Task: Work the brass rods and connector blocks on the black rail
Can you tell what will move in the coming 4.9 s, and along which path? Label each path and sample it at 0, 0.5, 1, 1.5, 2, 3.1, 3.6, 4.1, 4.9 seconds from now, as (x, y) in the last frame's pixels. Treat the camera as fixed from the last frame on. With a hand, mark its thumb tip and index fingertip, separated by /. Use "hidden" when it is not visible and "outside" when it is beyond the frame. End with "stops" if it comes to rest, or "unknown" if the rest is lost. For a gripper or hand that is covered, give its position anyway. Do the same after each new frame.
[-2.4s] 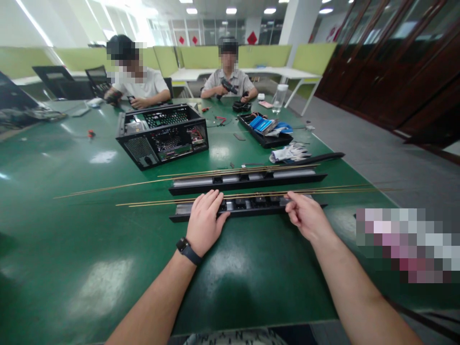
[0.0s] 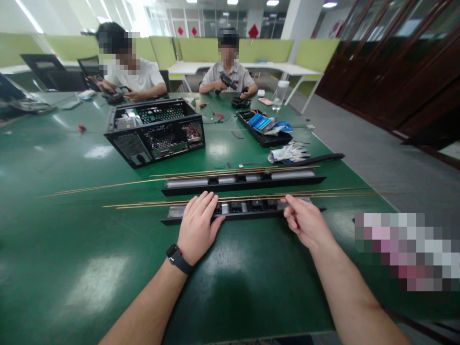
right hand: (285, 193)/(283, 200) (283, 193)/(281, 200) (292, 192)/(291, 199) (289, 192)/(287, 199) (284, 193)/(282, 200) (285, 193)/(282, 200) (295, 192)/(293, 198) (284, 192)/(281, 200) (295, 191)/(294, 198)

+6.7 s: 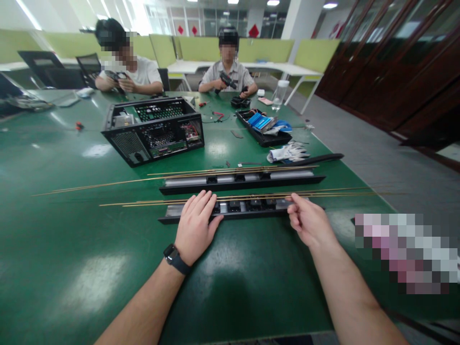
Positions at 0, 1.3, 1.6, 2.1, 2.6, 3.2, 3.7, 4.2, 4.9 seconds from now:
thin brass rod: (262, 197) (262, 198) (263, 197) (265, 197) (268, 196) (271, 196) (274, 196) stops

